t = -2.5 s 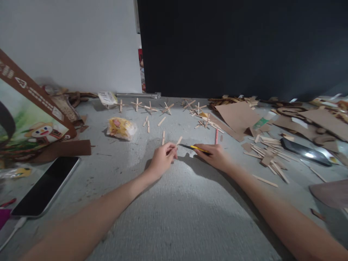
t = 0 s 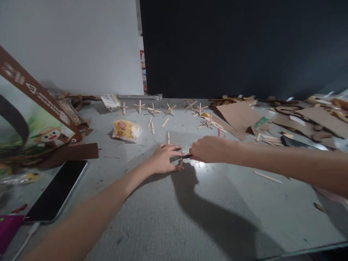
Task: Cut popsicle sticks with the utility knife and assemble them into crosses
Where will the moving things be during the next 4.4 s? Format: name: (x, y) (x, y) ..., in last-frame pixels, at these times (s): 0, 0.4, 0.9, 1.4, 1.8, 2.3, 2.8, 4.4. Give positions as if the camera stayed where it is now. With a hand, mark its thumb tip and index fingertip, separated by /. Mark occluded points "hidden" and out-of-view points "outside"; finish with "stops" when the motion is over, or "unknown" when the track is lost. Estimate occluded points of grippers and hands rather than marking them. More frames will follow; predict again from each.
yellow utility knife: (195, 154) (197, 156) (204, 161) (206, 162) (200, 161) (198, 160) (205, 161) (184, 154)
right hand: (192, 157)/(198, 156) (191, 158)/(200, 163) (186, 160)/(205, 166) (187, 159)/(205, 165) (193, 161)/(201, 170) (193, 161)/(198, 162) (186, 160)/(205, 164) (183, 159)/(181, 161)

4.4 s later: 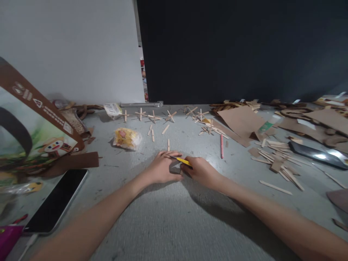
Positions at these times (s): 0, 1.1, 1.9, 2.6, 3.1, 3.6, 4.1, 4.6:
yellow utility knife: (185, 162) (187, 155) (194, 156) (193, 159) (193, 172) (190, 177) (190, 176) (196, 169)
short wooden popsicle stick: (182, 171) (180, 166) (176, 159) (178, 160) (180, 164) (182, 170) stops
left hand: (182, 179)/(185, 159) (182, 174)/(186, 159) (179, 170)/(178, 152) (178, 171)/(180, 152) (180, 174)/(182, 156) (179, 178)/(188, 161) (182, 181)/(188, 164) (185, 182)/(186, 160)
right hand: (184, 167)/(183, 169) (184, 160)/(189, 166) (195, 157)/(189, 156) (191, 160)/(186, 158) (191, 169)/(182, 167) (185, 172)/(185, 175) (186, 172)/(183, 173) (191, 166)/(184, 167)

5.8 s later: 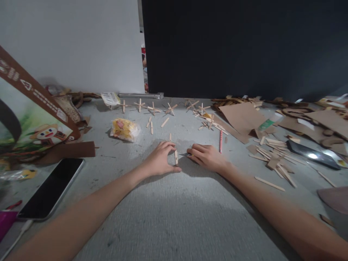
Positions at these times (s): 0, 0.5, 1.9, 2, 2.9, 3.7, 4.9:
left hand: (181, 171)/(179, 152) (179, 170)/(181, 148) (175, 164)/(181, 153) stops
right hand: (189, 156)/(187, 155) (190, 157)/(185, 156) (187, 157)/(177, 157) stops

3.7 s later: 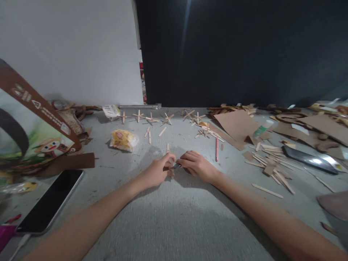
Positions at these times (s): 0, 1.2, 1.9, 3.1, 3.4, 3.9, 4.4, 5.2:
short wooden popsicle stick: (172, 165) (172, 166) (171, 166) (171, 166) (171, 166) (170, 166) (174, 158) (176, 158)
left hand: (171, 173)/(174, 164) (171, 173)/(175, 165) (168, 173)/(171, 166) (168, 173)/(171, 167) (169, 173)/(171, 167) (168, 173)/(170, 167) (176, 167)/(172, 162) (177, 166)/(174, 173)
right hand: (182, 164)/(175, 166) (181, 164)/(175, 166) (180, 164)/(174, 166) (182, 163)/(175, 165) (181, 165)/(175, 166) (181, 164)/(175, 165) (184, 161)/(175, 157) (185, 163)/(174, 158)

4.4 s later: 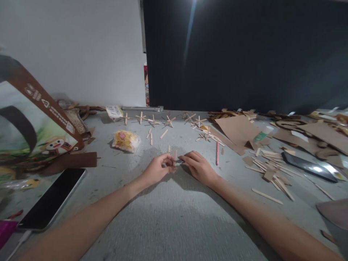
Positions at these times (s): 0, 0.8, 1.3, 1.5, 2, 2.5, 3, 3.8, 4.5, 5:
yellow utility knife: (185, 161) (186, 163) (186, 161) (186, 161) (186, 162) (190, 161) (189, 160) (183, 169) (181, 169) (180, 168)
short wooden popsicle stick: (175, 159) (178, 160) (177, 156) (177, 156) (176, 154) (175, 154) (167, 158) (174, 159) stops
left hand: (178, 168)/(174, 163) (178, 167)/(175, 175) (179, 163)/(176, 173) (179, 162)/(176, 173) (178, 160)/(177, 171) (176, 160)/(178, 164) (168, 158)/(167, 163) (169, 162)/(171, 164) stops
right hand: (185, 162)/(176, 159) (186, 165)/(175, 160) (186, 164)/(176, 155) (186, 164)/(176, 154) (186, 164)/(176, 155) (187, 163)/(182, 159) (185, 162)/(185, 160) (184, 171)/(182, 169) stops

